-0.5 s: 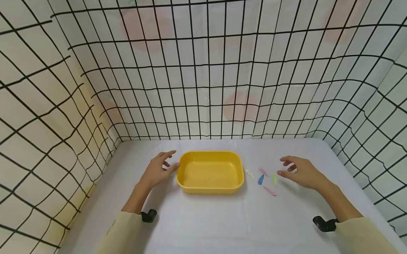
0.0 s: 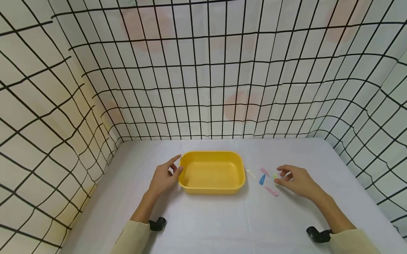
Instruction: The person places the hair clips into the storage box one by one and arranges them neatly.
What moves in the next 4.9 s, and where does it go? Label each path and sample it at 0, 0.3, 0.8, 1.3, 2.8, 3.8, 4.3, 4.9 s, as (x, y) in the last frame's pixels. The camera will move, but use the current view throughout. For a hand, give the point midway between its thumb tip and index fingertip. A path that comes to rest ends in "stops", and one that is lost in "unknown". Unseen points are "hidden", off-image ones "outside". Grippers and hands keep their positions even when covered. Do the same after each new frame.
green hair clip: (276, 177) (276, 177) (275, 178) (277, 179) (251, 161) (215, 162) (203, 166) (192, 170)
right hand: (277, 176) (277, 179) (277, 180) (278, 180) (255, 162) (219, 163) (207, 166) (195, 169)

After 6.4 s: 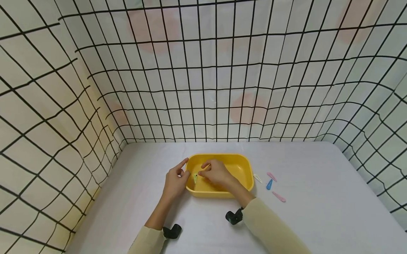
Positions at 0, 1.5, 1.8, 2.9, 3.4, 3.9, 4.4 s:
right hand: (203, 170) (270, 165) (275, 169) (274, 174) (275, 176) (278, 175) (278, 173)

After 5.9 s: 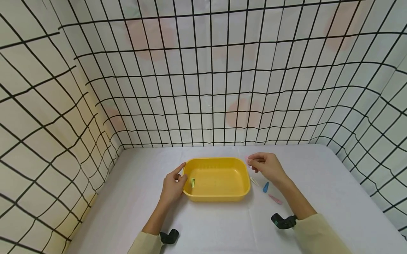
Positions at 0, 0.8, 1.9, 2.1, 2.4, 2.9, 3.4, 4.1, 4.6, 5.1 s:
pink hair clip: (248, 161) (226, 164) (204, 173) (201, 174) (199, 177) (199, 182) stops
right hand: (251, 160) (230, 163) (207, 173) (205, 174) (203, 177) (203, 181) (201, 179) (217, 170) (245, 164) (263, 167)

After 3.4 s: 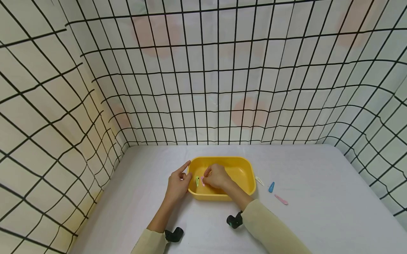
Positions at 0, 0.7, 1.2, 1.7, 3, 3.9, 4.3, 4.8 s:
pink hair clip: (282, 200) (282, 200) (282, 200) (282, 200) (281, 198) (283, 197) (283, 195) (283, 191)
right hand: (206, 178) (223, 169) (250, 163) (270, 167) (284, 197) (283, 198) (285, 198) (285, 193)

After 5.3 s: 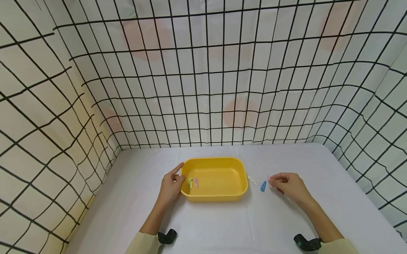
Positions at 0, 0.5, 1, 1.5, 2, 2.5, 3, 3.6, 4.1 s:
pink hair clip: (270, 181) (256, 168) (241, 165) (227, 163) (216, 167) (208, 173) (203, 179) (202, 182) (201, 183)
right hand: (272, 180) (258, 167) (244, 163) (232, 164) (220, 167) (211, 173) (206, 178) (205, 182) (204, 182)

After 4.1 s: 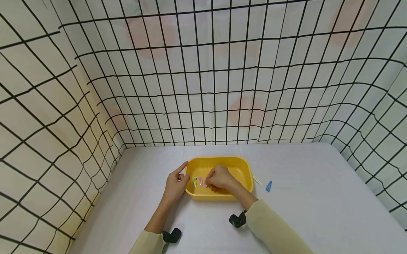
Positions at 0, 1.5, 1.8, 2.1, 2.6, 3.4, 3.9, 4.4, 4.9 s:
right hand: (209, 182) (249, 164) (258, 165) (266, 169) (274, 178) (272, 185) (272, 186) (274, 186) (275, 184)

